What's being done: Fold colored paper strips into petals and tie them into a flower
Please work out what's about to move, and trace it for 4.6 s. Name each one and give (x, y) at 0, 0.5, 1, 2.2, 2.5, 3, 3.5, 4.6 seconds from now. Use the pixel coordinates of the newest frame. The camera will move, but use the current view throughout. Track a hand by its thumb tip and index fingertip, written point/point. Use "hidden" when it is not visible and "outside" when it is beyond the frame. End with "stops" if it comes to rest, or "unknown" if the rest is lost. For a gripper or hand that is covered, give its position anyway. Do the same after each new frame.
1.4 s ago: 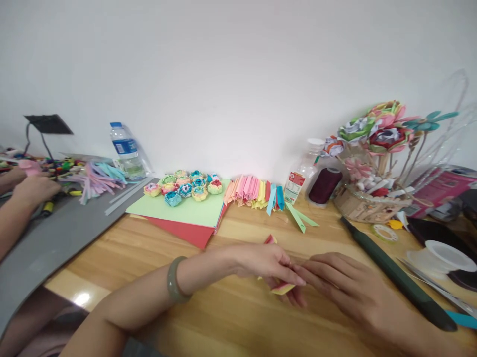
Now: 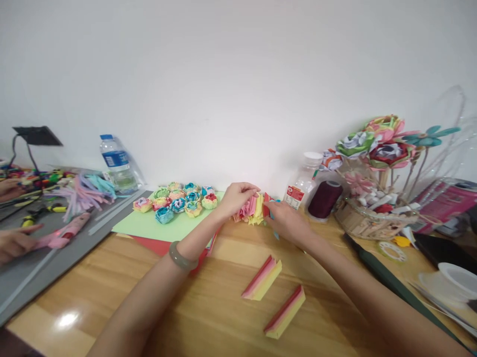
stack of red, pink and yellow folded paper strips: hidden hidden (267, 194) (251, 185) (232, 173) (231, 173) (244, 186) (248, 187)
left hand: (255, 190)/(260, 191) (258, 193)/(263, 194) (257, 192)/(261, 194) (254, 185)/(258, 183) (234, 171)/(238, 170) (234, 169)/(238, 169) (248, 187)/(250, 184) (252, 186)/(256, 184)
right hand: (268, 214)/(264, 209) (272, 213)/(267, 213) (274, 198)/(267, 193) (277, 199)/(272, 198) (255, 199)/(258, 205) (254, 202)/(259, 212) (259, 186)/(259, 189) (261, 195)/(256, 193)

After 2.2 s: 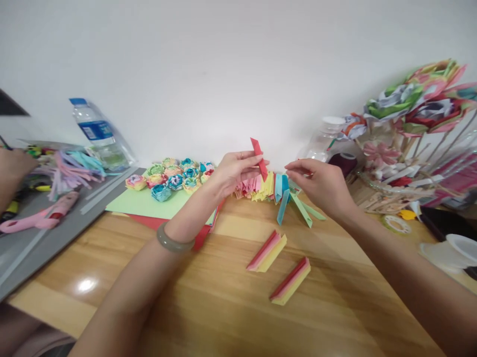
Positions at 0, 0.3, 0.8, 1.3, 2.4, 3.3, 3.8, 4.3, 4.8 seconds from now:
stack of red, pink and yellow folded paper strips: (259, 159) (236, 144) (235, 144) (250, 160) (255, 161) (262, 169) (250, 157) (227, 139) (220, 131)
left hand: (262, 158)/(266, 156) (239, 141)/(243, 141) (239, 139)/(243, 140) (255, 161)/(258, 157) (261, 159)/(264, 157) (266, 165)/(271, 165) (252, 152)/(256, 151) (228, 133)/(232, 131) (221, 123)/(226, 122)
right hand: (287, 174)/(281, 173) (261, 175)/(264, 182) (260, 179)/(264, 189) (268, 160)/(267, 163) (271, 170)/(265, 167) unknown

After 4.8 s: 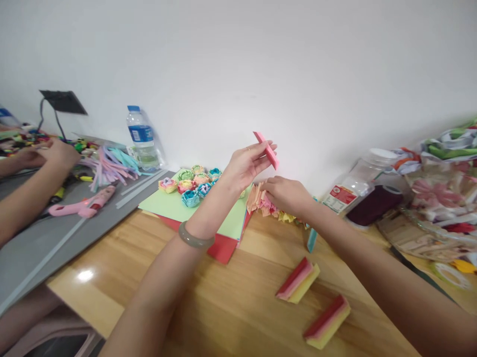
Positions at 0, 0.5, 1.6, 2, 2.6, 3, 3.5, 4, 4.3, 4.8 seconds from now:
stack of red, pink and yellow folded paper strips: (267, 151) (266, 150) (315, 205) (311, 202) (315, 203) (300, 191) (295, 186) (294, 184) stops
left hand: (270, 144)/(275, 143) (268, 143)/(273, 142) (326, 205)/(327, 207) (325, 207)/(330, 206) (326, 208)/(326, 206) (308, 194)/(310, 190) (300, 188)/(306, 185) (299, 185)/(304, 181) (299, 183)/(304, 179) (296, 184)/(300, 178)
right hand: (269, 191)/(265, 194) (270, 190)/(269, 194) (327, 192)/(324, 188) (322, 190)/(319, 180) (329, 191)/(321, 182) (313, 210)/(307, 212) (305, 206)/(304, 214) (300, 208)/(302, 204) (302, 205)/(302, 201) (301, 203)/(301, 199)

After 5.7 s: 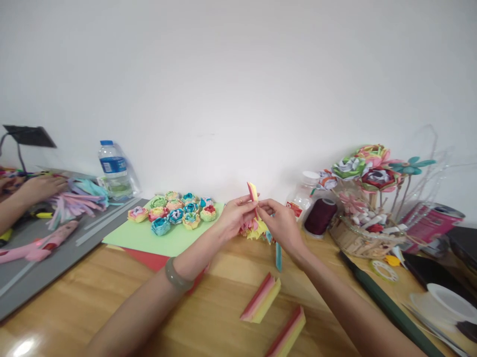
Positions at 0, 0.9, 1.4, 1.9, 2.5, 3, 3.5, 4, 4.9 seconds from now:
stack of red, pink and yellow folded paper strips: (254, 198) (309, 262) outside outside hidden hidden hidden hidden hidden
left hand: (261, 204)/(263, 198) (331, 277)/(324, 281) outside unknown
right hand: (260, 210)/(254, 209) (321, 256)/(308, 235) outside outside unknown

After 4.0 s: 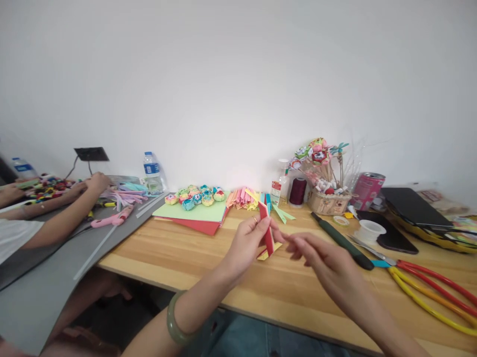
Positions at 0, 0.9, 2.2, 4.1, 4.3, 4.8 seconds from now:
stack of red, pink and yellow folded paper strips: (265, 254) (265, 254) (265, 254) (272, 221) (272, 221) (278, 230)
stack of red, pink and yellow folded paper strips: (256, 233) (256, 233) (256, 233) (269, 218) (269, 218) (276, 219)
stack of red, pink and yellow folded paper strips: (266, 227) (280, 227) (244, 211) (265, 212) (265, 212) (273, 220)
left hand: (273, 216)/(279, 229) (286, 230)/(287, 247) (249, 214)/(247, 220) unknown
right hand: (293, 238)/(285, 243) (296, 247)/(284, 215) (284, 231)/(276, 231) (270, 234)/(267, 203) (268, 236)/(270, 200) (280, 216)/(274, 204)

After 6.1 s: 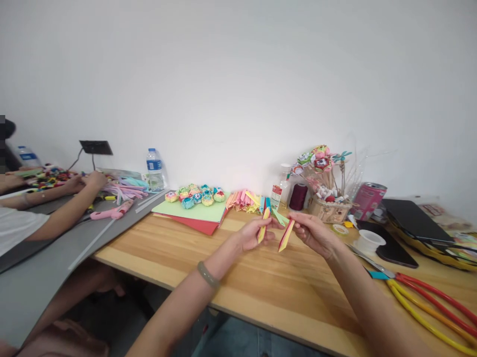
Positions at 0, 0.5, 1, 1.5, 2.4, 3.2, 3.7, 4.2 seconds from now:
stack of red, pink and yellow folded paper strips: (286, 235) (272, 238) (270, 241) (250, 243) (249, 237) (291, 214) (287, 210) (282, 215)
stack of red, pink and yellow folded paper strips: (263, 228) (268, 234) (267, 238) (268, 219) (240, 217) (282, 216) (281, 214) (276, 214)
stack of red, pink and yellow folded paper strips: (265, 220) (268, 229) (265, 236) (266, 219) (238, 216) (277, 214) (276, 213) (271, 212)
left hand: (274, 220)/(280, 224) (280, 227)/(288, 231) (280, 239)/(288, 241) (280, 232)/(279, 223) (252, 226)/(244, 229) (293, 227)/(283, 232) (291, 225)/(289, 227) (286, 222)/(289, 223)
right hand: (289, 216)/(287, 219) (276, 220)/(277, 228) (275, 223)/(273, 227) (271, 211)/(270, 219) (258, 232)/(253, 235) (288, 214)/(281, 216) (284, 215)/(292, 194) (272, 233)/(283, 196)

